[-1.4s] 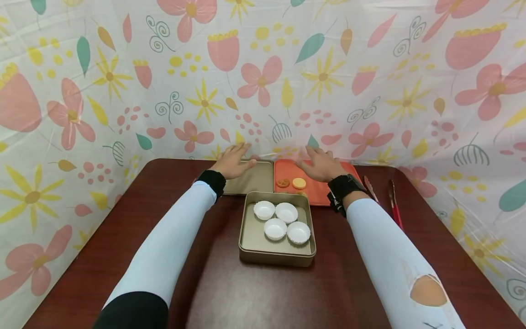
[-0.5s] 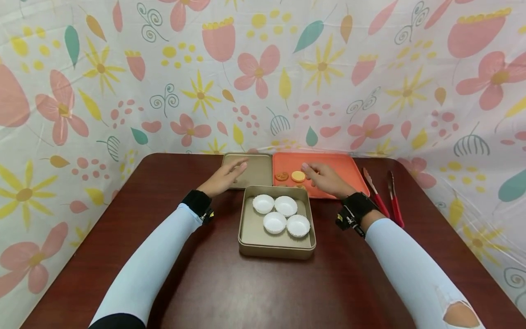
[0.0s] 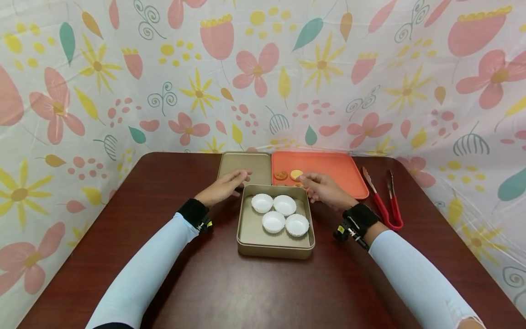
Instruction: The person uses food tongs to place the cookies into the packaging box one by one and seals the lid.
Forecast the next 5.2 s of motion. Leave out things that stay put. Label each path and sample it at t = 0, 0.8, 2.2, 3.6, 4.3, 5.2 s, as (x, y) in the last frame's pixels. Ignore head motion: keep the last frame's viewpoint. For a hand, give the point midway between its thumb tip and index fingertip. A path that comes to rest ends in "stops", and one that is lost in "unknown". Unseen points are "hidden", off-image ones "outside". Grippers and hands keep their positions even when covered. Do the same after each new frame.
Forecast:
square gold tin with paper cups: (275, 221) (277, 222) (277, 239) stops
left hand: (258, 174) (259, 188) (258, 202) (248, 226) stops
right hand: (307, 180) (307, 189) (308, 203) (366, 179) (393, 192) (388, 202)

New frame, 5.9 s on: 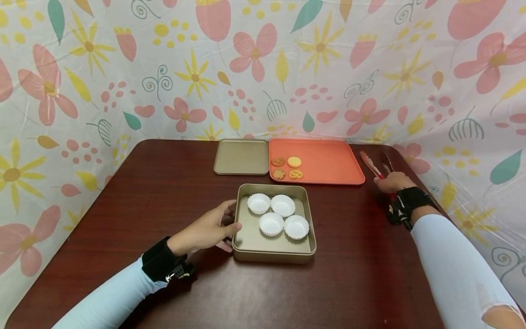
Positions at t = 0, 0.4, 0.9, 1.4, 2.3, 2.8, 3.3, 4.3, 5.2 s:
red-handled metal tongs: (381, 172) (386, 157) (364, 152) (338, 153) (308, 162) (302, 167) (302, 168) (302, 167) (309, 154)
round yellow cookie: (294, 162) (294, 162) (294, 162) (294, 162) (294, 162) (294, 162) (294, 162) (295, 161) (300, 145)
right hand: (392, 181) (392, 169) (371, 164) (348, 168) (325, 178) (319, 180) (319, 181) (320, 177) (328, 164)

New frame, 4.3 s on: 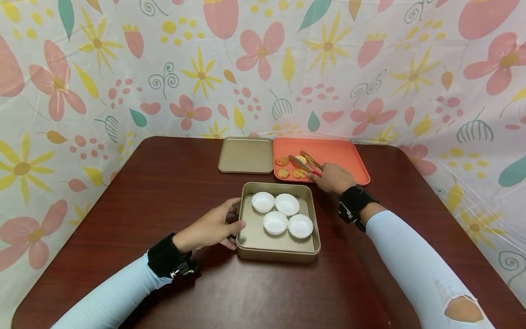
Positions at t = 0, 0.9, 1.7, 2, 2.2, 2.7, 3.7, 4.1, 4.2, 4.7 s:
red-handled metal tongs: (310, 166) (318, 153) (301, 157) (293, 166) (290, 170) (289, 184) (286, 195) (285, 200) stops
round yellow cookie: (301, 160) (305, 145) (283, 146) (274, 155) (270, 160) (267, 173) (266, 187) (264, 194) stops
right hand: (325, 177) (333, 164) (318, 172) (312, 181) (309, 187) (307, 199) (307, 210) (306, 214) stops

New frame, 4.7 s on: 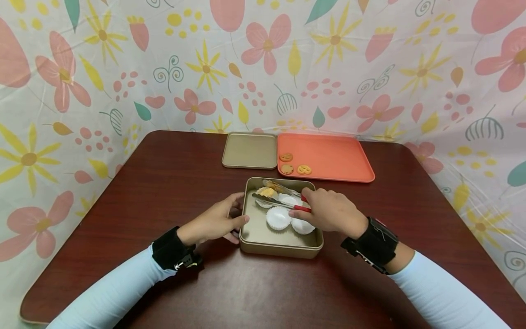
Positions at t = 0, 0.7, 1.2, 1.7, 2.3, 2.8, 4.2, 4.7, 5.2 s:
red-handled metal tongs: (288, 197) (296, 177) (309, 165) (316, 163) (321, 169) stops
right hand: (308, 211) (317, 193) (327, 181) (334, 178) (338, 181) stops

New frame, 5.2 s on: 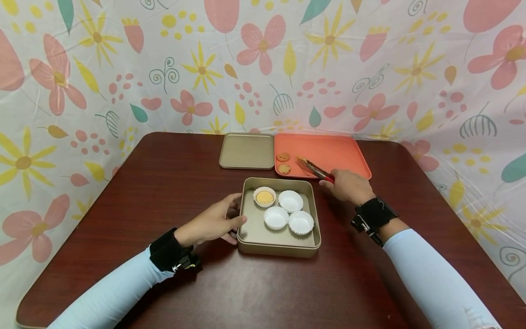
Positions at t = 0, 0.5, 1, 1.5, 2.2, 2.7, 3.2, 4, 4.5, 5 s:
red-handled metal tongs: (318, 171) (319, 172) (319, 171) (324, 167) (331, 160) (328, 165) (324, 182) (319, 195) (315, 198) (312, 200)
pretzel-shaped cookie: (302, 163) (302, 163) (302, 162) (306, 156) (309, 144) (302, 147) (294, 163) (288, 184) (286, 192) (288, 196)
right hand: (335, 184) (336, 185) (337, 185) (342, 182) (349, 177) (349, 184) (347, 201) (345, 212) (342, 213) (339, 212)

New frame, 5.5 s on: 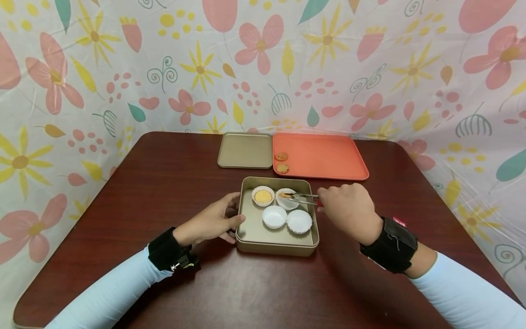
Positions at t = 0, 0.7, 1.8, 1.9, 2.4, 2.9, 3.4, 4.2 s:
red-handled metal tongs: (307, 199) (307, 199) (308, 180) (307, 175) (305, 161) (305, 149) (302, 149) (297, 159)
right hand: (334, 209) (334, 210) (337, 195) (335, 192) (329, 176) (323, 166) (315, 165) (312, 172)

